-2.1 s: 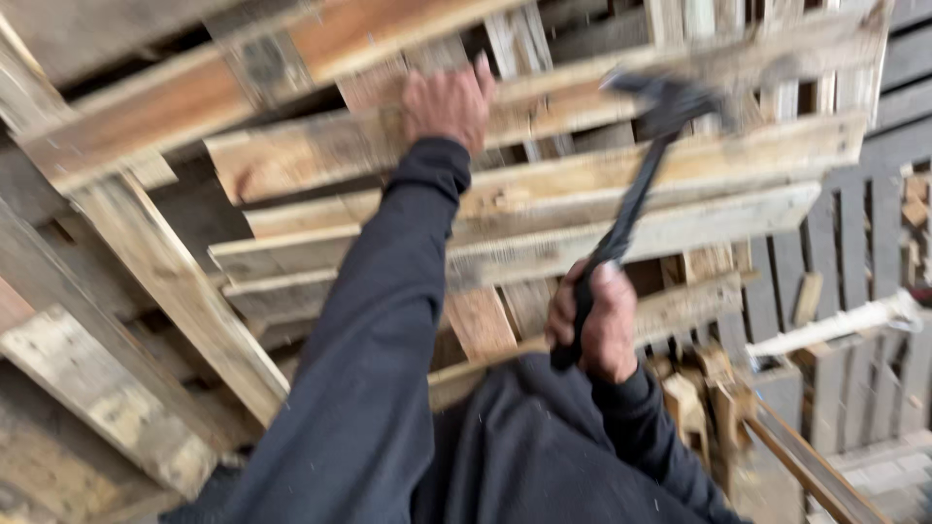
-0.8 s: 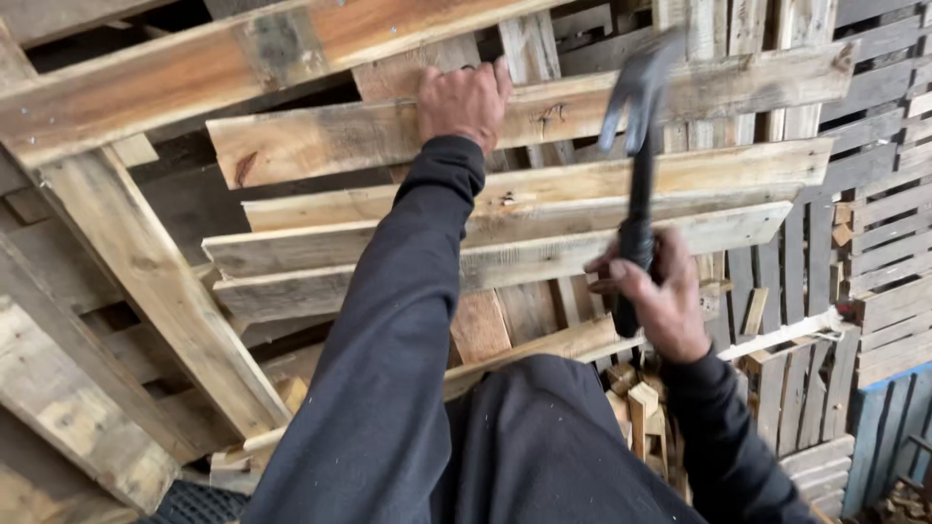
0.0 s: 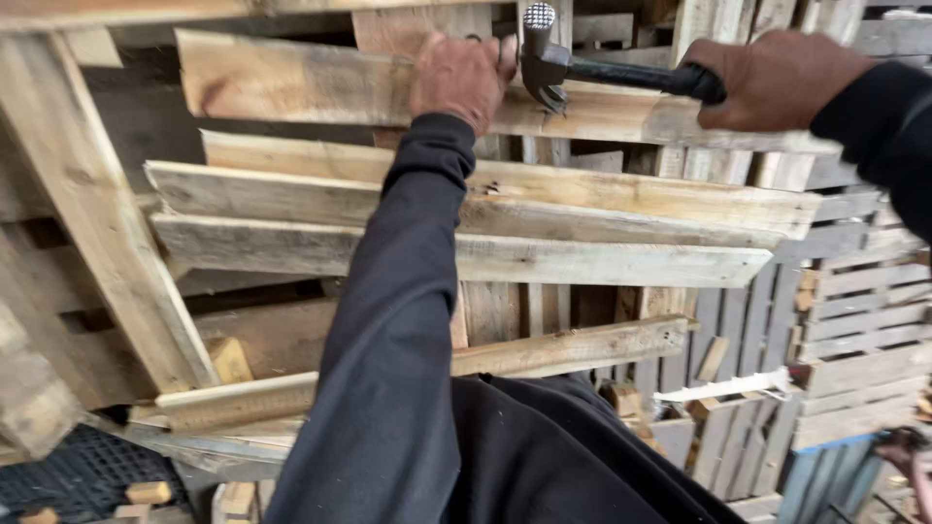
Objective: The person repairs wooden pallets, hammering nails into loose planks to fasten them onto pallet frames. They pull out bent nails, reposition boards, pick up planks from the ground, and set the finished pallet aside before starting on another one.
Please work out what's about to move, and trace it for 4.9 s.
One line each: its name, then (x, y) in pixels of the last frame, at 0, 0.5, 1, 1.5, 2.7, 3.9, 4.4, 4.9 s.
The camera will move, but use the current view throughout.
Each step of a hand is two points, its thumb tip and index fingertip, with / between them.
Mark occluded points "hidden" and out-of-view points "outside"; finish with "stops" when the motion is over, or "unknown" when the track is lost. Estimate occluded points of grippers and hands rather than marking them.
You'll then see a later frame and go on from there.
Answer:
claw hammer with black grip: (626, 76) (604, 130) (609, 125) (630, 134) (714, 251) (756, 156) (494, 209) (514, 212)
tan plank with a dark knot at one end: (517, 102) (537, 103) (531, 104) (534, 109) (526, 104) (519, 129) (513, 130) (518, 142)
left hand: (513, 49)/(488, 71) (523, 50)/(486, 85) (523, 50)/(494, 90) (513, 54)/(485, 90) (508, 48)/(478, 86) (517, 76)/(498, 82) (520, 66)/(494, 96) (510, 81)/(485, 105)
right hand: (698, 118)/(707, 85) (647, 189)/(667, 161) (633, 203)/(659, 166) (681, 202)/(702, 181) (650, 266)/(633, 255) (780, 147)/(778, 146) (468, 237)/(457, 217) (463, 314)/(440, 282)

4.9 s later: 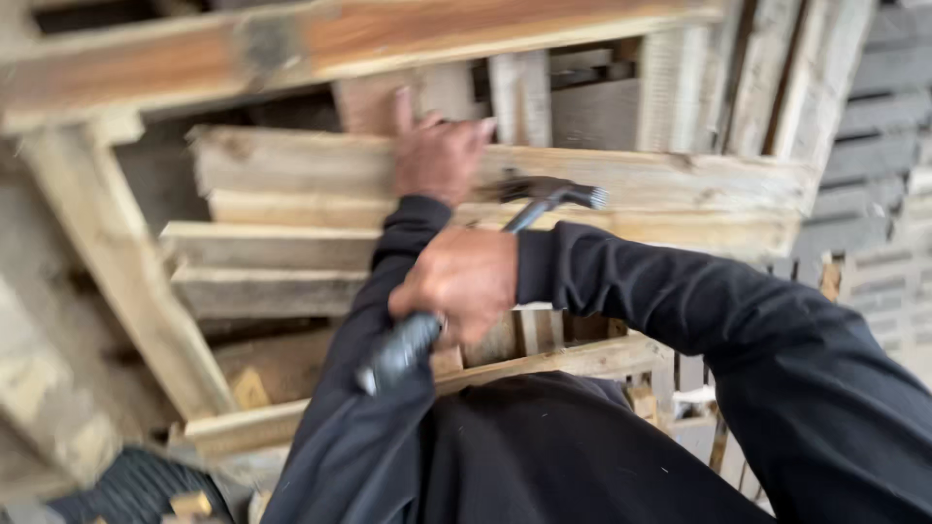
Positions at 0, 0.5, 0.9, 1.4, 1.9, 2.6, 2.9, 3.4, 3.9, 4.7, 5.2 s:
claw hammer with black grip: (488, 255) (565, 253) (799, 194) (522, 150) (570, 260) (605, 341) (576, 381) (316, 214) (289, 156) (239, 52) (239, 52)
tan plank with a dark knot at one end: (502, 175) (485, 195) (490, 170) (497, 155) (498, 148) (500, 150) (519, 163) stops
pale yellow plank: (488, 218) (488, 218) (488, 218) (488, 218) (488, 218) (488, 218) (488, 218) (488, 218) (488, 218) (488, 218) (517, 217)
brownish plank with a ragged end: (335, 247) (335, 247) (335, 247) (335, 247) (335, 247) (335, 247) (335, 247) (335, 247) (335, 247) (498, 299) (494, 321)
left hand: (488, 121)/(469, 142) (462, 132)/(439, 153) (461, 113)/(441, 147) (476, 108)/(462, 115) (488, 110)/(476, 124) (464, 95)/(456, 93) (500, 310)/(498, 287) (301, 231)/(286, 218) unknown
right hand: (444, 351)/(421, 324) (528, 448)/(528, 389) outside (441, 80)/(475, 107) (370, 264)/(421, 247) (758, 326)/(728, 348) (727, 384)/(675, 395) (451, 260)/(431, 253) (492, 325)/(481, 316) (538, 317)/(542, 306) (638, 270)/(649, 247)

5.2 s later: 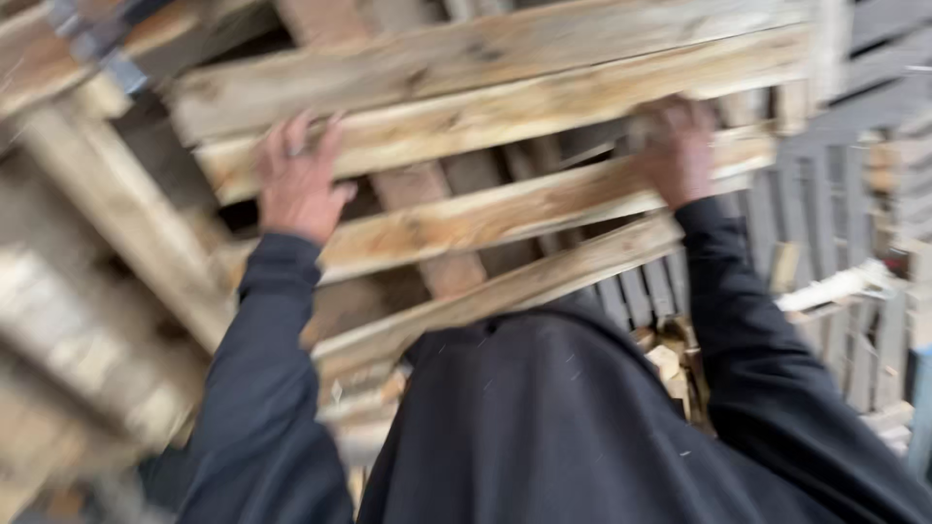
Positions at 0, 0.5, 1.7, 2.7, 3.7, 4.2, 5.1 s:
pale yellow plank: (502, 112) (471, 124) (342, 29) outside (371, 14) stops
brownish plank with a ragged end: (495, 215) (495, 215) (495, 215) (495, 215) (495, 215) (520, 230) (411, 143)
left hand: (354, 194)/(334, 120) (278, 204)/(257, 188) (187, 140)/(104, 118) (585, 23)/outside (570, 144)/(570, 97) (519, 290)/(501, 207) (474, 155)/(438, 90)
right hand: (643, 142)/(650, 111) (685, 82)/(700, 72) outside outside (797, 47)/(781, 44) (748, 174)/(745, 165) (673, 27)/(678, 15)

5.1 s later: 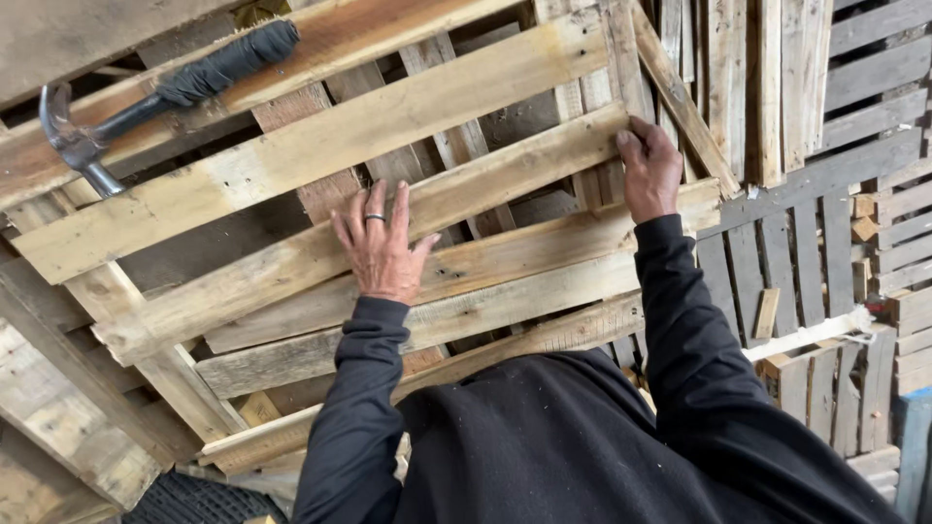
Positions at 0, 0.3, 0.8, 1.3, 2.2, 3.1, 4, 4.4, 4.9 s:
tan plank with a dark knot at one end: (473, 265) (473, 265) (473, 265) (473, 265) (473, 265) (453, 279) (435, 275) (401, 281) (398, 278)
brownish plank with a ragged end: (379, 230) (370, 221) (398, 190) (406, 182) (363, 214) stops
left hand: (438, 242)/(402, 188) (419, 235)/(390, 181) (431, 205)/(397, 164) (424, 199)/(406, 155) (429, 232)/(410, 191) (435, 299)/(414, 269) (433, 303)/(415, 255) (403, 308)/(384, 267) (397, 306)/(379, 263)
right hand: (624, 133)/(631, 120) (616, 130)/(617, 118) (620, 111)/(613, 108) (619, 140)/(615, 112) (638, 131)/(634, 124) (671, 224)/(676, 206) (668, 193)/(669, 178) (622, 203)/(625, 193) (619, 199)/(619, 189)

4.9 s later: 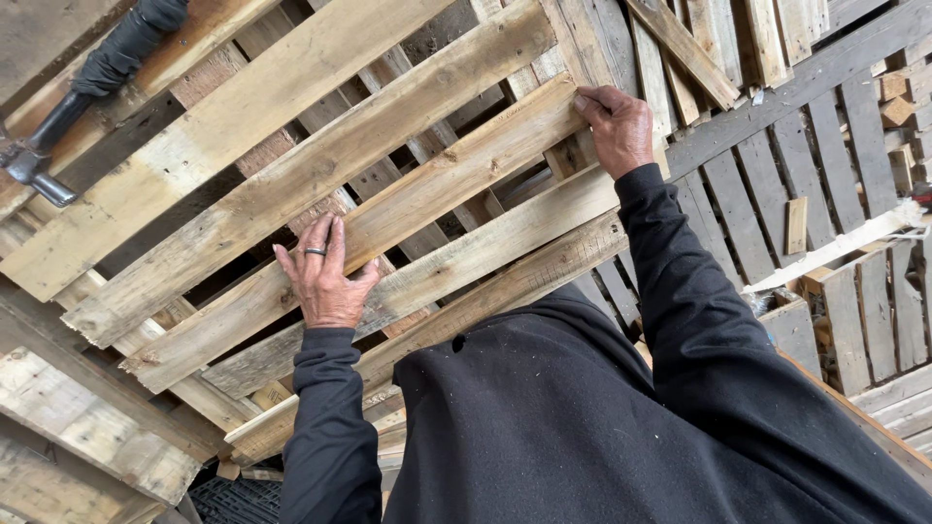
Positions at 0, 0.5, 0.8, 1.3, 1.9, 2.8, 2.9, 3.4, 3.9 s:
tan plank with a dark knot at one end: (364, 233) (365, 225) (365, 225) (365, 225) (365, 225) (365, 225) (365, 225) (372, 222) (367, 214)
gray-white weathered plank: (430, 277) (430, 277) (451, 267) (445, 269) (401, 278) (417, 270) stops
left hand: (373, 264)/(342, 222) (406, 273)/(374, 230) (447, 305)/(435, 261) (430, 315)/(416, 271) (395, 318)/(380, 282) (404, 291)/(375, 256) (407, 264)/(381, 227) (405, 240)/(388, 194) (412, 235)/(385, 191)
right hand: (580, 104)/(579, 93) (619, 103)/(616, 96) (665, 164)/(663, 150) (692, 138)/(687, 128) (606, 172)/(606, 157) (598, 156)/(595, 143) (590, 137)/(590, 127) (579, 110)/(577, 107) (577, 100)/(578, 95)

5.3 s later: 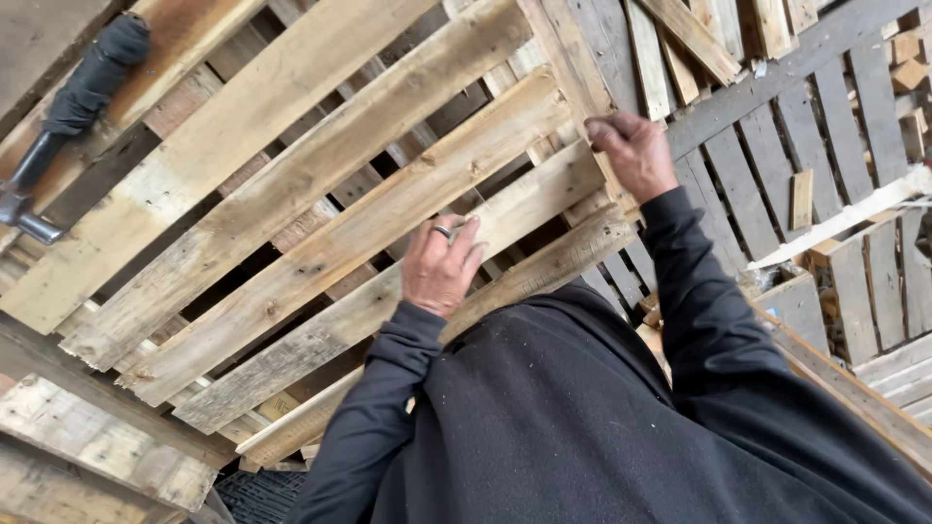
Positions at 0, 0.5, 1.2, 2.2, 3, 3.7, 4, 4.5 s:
gray-white weathered plank: (400, 284) (391, 278) (450, 168) stops
left hand: (477, 243)/(469, 212) (484, 262)/(476, 216) (493, 257)/(482, 212) (454, 241)/(452, 233) (315, 325)/(313, 310) (126, 410)/(115, 434) (138, 410)/(131, 413) (155, 431)/(141, 422)
right hand: (593, 128)/(588, 120) (588, 154)/(586, 148) (603, 159)/(623, 130) (487, 292)/(510, 236) (325, 310)/(296, 315) (205, 385)/(195, 379) (212, 389)/(206, 384) (196, 392)/(189, 384)

